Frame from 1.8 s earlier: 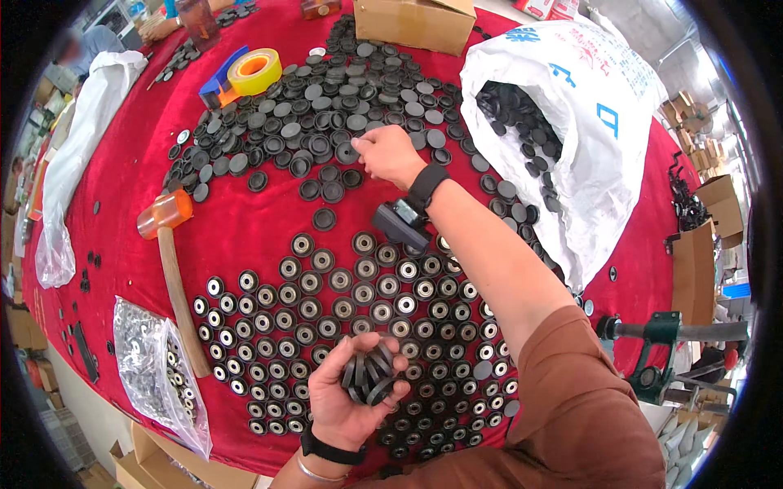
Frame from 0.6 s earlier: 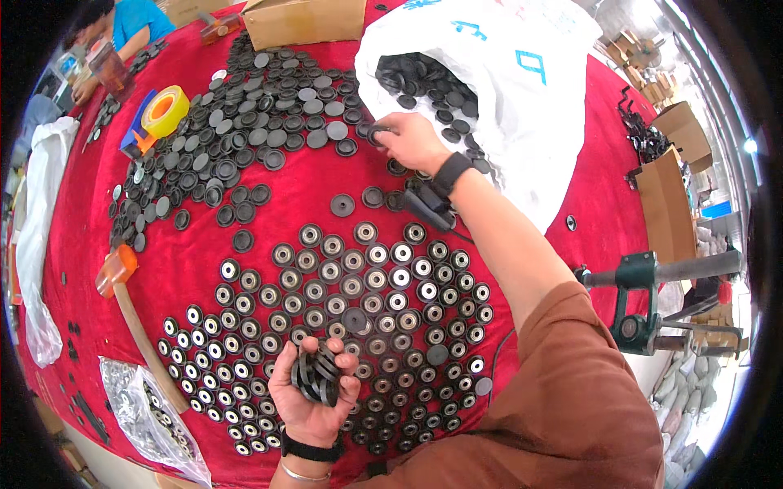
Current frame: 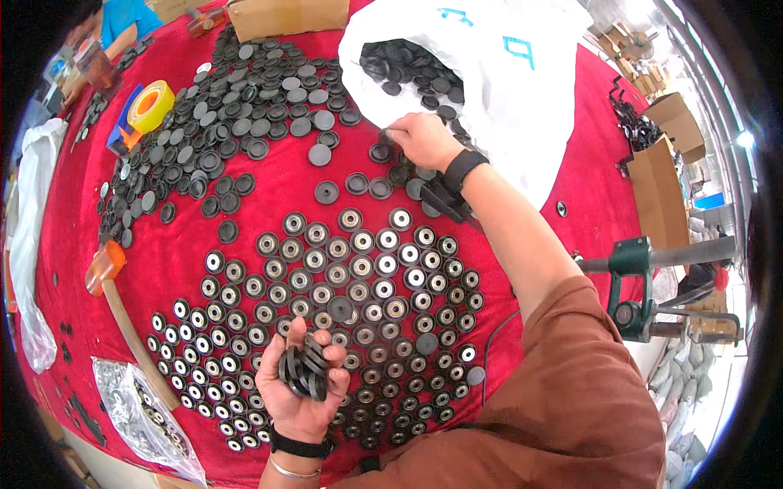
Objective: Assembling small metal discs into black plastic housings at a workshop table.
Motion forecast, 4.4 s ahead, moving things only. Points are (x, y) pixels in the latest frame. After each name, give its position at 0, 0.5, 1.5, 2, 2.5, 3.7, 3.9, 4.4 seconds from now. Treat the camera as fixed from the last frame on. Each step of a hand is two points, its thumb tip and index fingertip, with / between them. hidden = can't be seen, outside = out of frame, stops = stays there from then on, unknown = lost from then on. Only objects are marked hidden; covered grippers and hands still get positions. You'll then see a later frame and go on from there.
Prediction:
handful of black plastic caps: (303, 368) (308, 375) (305, 394) (304, 398) (306, 397) (332, 380) (317, 387) (308, 387)
black plastic cap: (389, 137) (375, 138) (336, 151) (336, 151) (336, 151) hidden hidden hidden
black plastic housing with hole: (340, 309) (340, 309) (353, 330) (359, 340) (347, 335) (331, 366) (313, 373) (300, 374)
black plastic cap: hidden hidden hidden hidden hidden hidden (339, 134) (314, 140)
left hand: (272, 337)/(293, 322) (275, 343)/(298, 326) (273, 375)/(296, 361) (277, 378)/(296, 365) (277, 376)/(299, 363) (299, 350)/(319, 344) (288, 359)/(304, 351) (278, 359)/(293, 353)
right hand: (389, 138)/(390, 130) (382, 134)/(376, 141) (345, 317)/(352, 307) (362, 318)/(365, 302) (358, 344)/(351, 321) (354, 154)/(357, 125) (351, 154)/(352, 136) (322, 135)/(313, 148)

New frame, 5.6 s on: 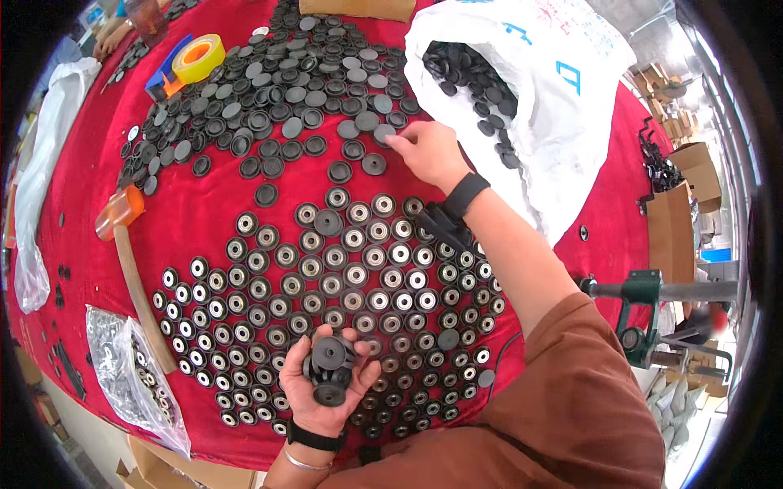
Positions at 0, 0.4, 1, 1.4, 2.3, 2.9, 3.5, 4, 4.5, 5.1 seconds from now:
handful of black plastic caps: (329, 368) (327, 368) (323, 361) (308, 342) (339, 420) (365, 428) (375, 424) (384, 437) (382, 431) (390, 423)
black plastic housing with hole: (328, 353) (326, 353) (321, 345) (304, 325) (333, 402) (360, 411) (370, 406) (383, 421) (384, 414) (393, 406)
black plastic housing with hole: (373, 164) (373, 164) (370, 164) (312, 354) (348, 432) (371, 439) (382, 434) (388, 445) (386, 439) (392, 434)
black plastic cap: hidden hidden hidden hidden (545, 294) (473, 240) (471, 240) (485, 249) stops
black housing with metal disc: (448, 339) (448, 339) (448, 339) (448, 339) (448, 339) (448, 339) (448, 339) (443, 339) (467, 342) (497, 334)
left hand: (301, 338)/(321, 329) (299, 338)/(319, 329) (292, 333)/(313, 322) (279, 322)/(297, 303) (302, 390)/(324, 382) (332, 400)/(356, 389) (339, 395)/(362, 386) (355, 410)/(381, 406) (359, 402)/(385, 398) (368, 392)/(396, 389)
right hand: (387, 149)/(397, 156) (382, 138)/(388, 122) (362, 166)/(372, 156) (322, 337)/(318, 306) (532, 300)/(529, 291) (476, 256)/(473, 239) (472, 257)/(473, 241) (445, 335)/(444, 325) (465, 339)/(456, 327) (497, 323)/(487, 319)

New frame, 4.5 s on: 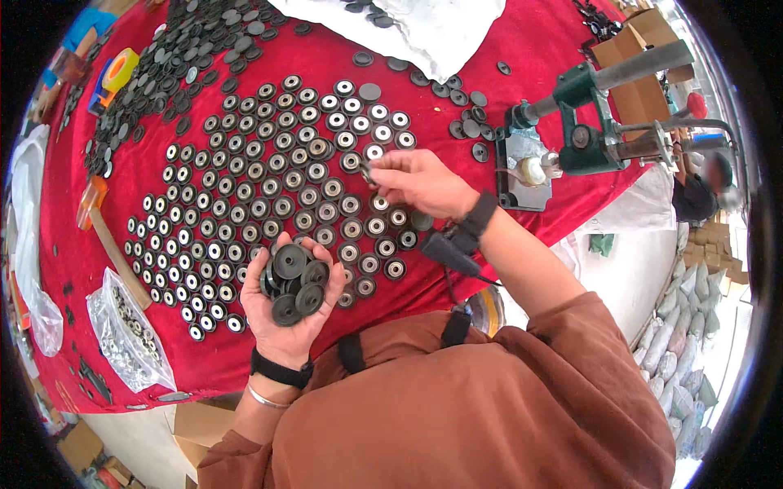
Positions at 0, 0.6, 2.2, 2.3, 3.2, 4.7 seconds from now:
handful of black plastic caps: (294, 282) (302, 273) (328, 267) (327, 266) (317, 258) (340, 272)
black housing with metal disc: (368, 175) (411, 166) hidden hidden hidden hidden
left hand: (263, 253)/(279, 237) (273, 243)/(291, 228) (307, 237)/(324, 225) unknown
right hand: (374, 178)/(366, 173) (414, 160)/(407, 163) (409, 136)/(402, 123) (407, 132)/(403, 122) (412, 119)/(412, 109) (372, 276)/(367, 265)

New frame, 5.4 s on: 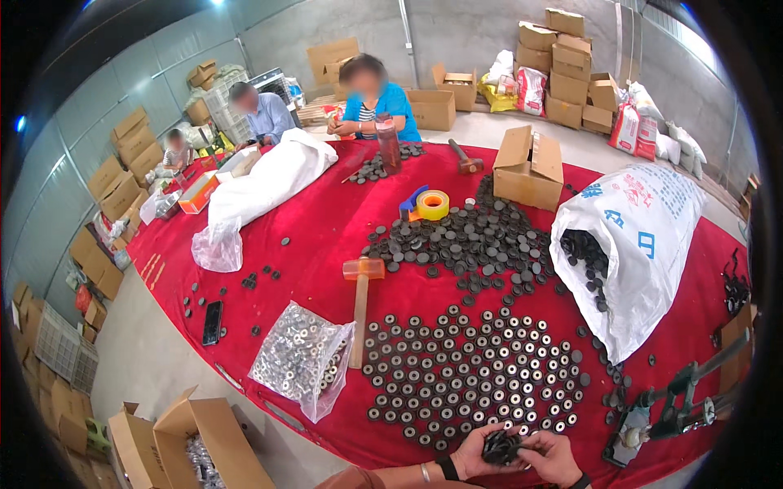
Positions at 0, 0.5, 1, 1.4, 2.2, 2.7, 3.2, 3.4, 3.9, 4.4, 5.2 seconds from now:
handful of black plastic caps: (500, 447) (496, 456) (497, 475) (491, 465) (494, 468) (498, 453) (492, 474) (492, 468) (492, 461) (491, 461) (506, 449)
black plastic cap: hidden (535, 440) (554, 437) (566, 434) (579, 398) (585, 395) (592, 393) stops
black plastic cap: hidden hidden hidden hidden hidden hidden hidden (517, 459) (577, 425) (571, 416) (588, 407)
left hand: (503, 426)/(520, 430) (509, 435)/(517, 443) (512, 458)/(518, 465) (501, 447)/(508, 451) (507, 451)/(515, 456) (510, 435)/(520, 439) (510, 459)/(521, 460) (507, 452)/(521, 451) (504, 445)/(512, 447) (502, 444)/(510, 447) (511, 431)/(526, 432)
right hand: (522, 453)/(519, 449) (541, 439)/(538, 433) (523, 462)/(524, 459) (569, 430)/(567, 429) (576, 413)/(576, 401) (586, 402)/(590, 398) (512, 471)/(511, 462) (524, 458)/(522, 459) (577, 428)/(579, 422) (569, 426)/(573, 416) (581, 420)/(582, 412)

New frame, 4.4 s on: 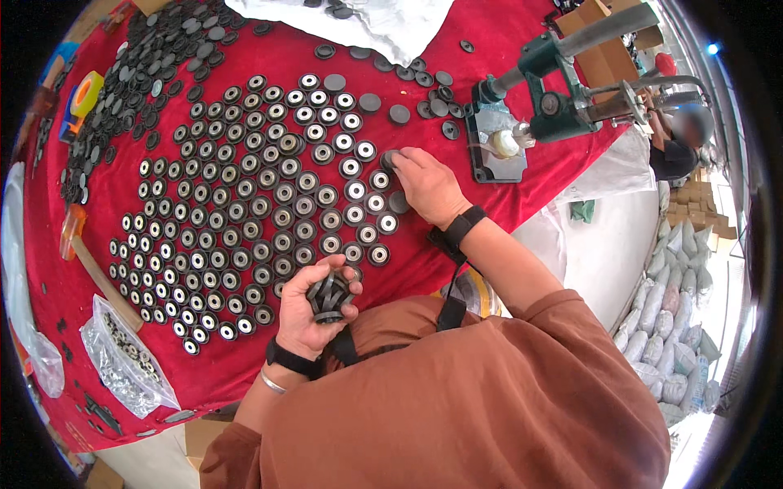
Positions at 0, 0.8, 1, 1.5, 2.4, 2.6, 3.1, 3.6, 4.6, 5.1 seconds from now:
handful of black plastic caps: (329, 296) (332, 268) (327, 269) (332, 294) (331, 294) (335, 289) (319, 284) (319, 294) (328, 300) (328, 298)
black plastic cap: (390, 160) (408, 136) (415, 140) stops
black plastic cap: hidden hidden (327, 287) (417, 214) (380, 181) (378, 180) (401, 149) stops
black plastic cap: hidden hidden hidden hidden hidden hidden (324, 300) (416, 235) (429, 171) (441, 157)
capped black plastic housing: (399, 202) (399, 202) (399, 202) (399, 202) (399, 202) (399, 202) (399, 202) (399, 202) (408, 187) (418, 172)
left hand: (322, 265)/(335, 259) (315, 240)/(336, 228) (310, 238)/(332, 222) (318, 264)/(335, 256) (322, 264)/(334, 259) (323, 261)/(336, 255) (303, 255)/(319, 248) (302, 268)/(315, 265) (312, 276)/(327, 268) (319, 269)/(334, 266)
right hand: (401, 172)/(395, 158) (410, 156)/(405, 146) (374, 221)/(371, 208) (417, 222)/(417, 215) (392, 211)/(383, 180) (392, 209)/(382, 182) (371, 247)/(368, 236) (414, 238)/(412, 226) (406, 201)/(412, 192) (374, 309)/(379, 305)

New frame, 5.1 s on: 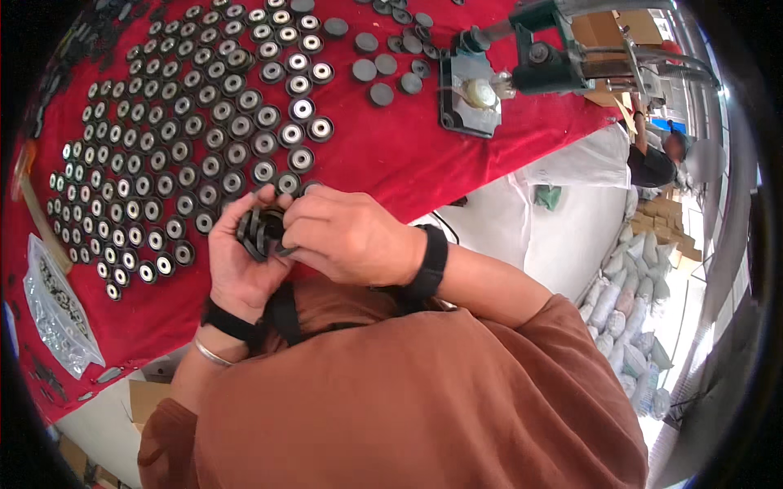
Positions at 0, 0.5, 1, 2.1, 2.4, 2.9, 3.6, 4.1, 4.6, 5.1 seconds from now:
handful of black plastic caps: (263, 232) (244, 243) (252, 243) (275, 254) (293, 231) (311, 240) (323, 238) (297, 227) (296, 241) (290, 242)
black plastic cap: (285, 248) (317, 196) hidden (320, 198) (328, 204) (341, 218) (365, 172) (374, 110) stops
black plastic cap: hidden hidden hidden hidden hidden hidden hidden (294, 204) (347, 136) (329, 129)
left hand: (257, 198)/(274, 194) (231, 212)/(241, 211) (242, 212)/(252, 209) (279, 221)/(288, 221) (314, 228)/(309, 216) (331, 235)/(328, 213) (335, 202)/(341, 206) (278, 173)/(311, 187) (292, 194)/(316, 212) (286, 198)/(303, 210)
right hand: (312, 248)/(318, 243) (339, 207)/(326, 189) (342, 226)/(325, 192) (327, 213)/(327, 194) (333, 215)/(339, 189) (350, 234)/(343, 214) (371, 169)/(365, 170) (305, 216)/(295, 196) (342, 158)/(343, 137) (339, 152)/(331, 133)

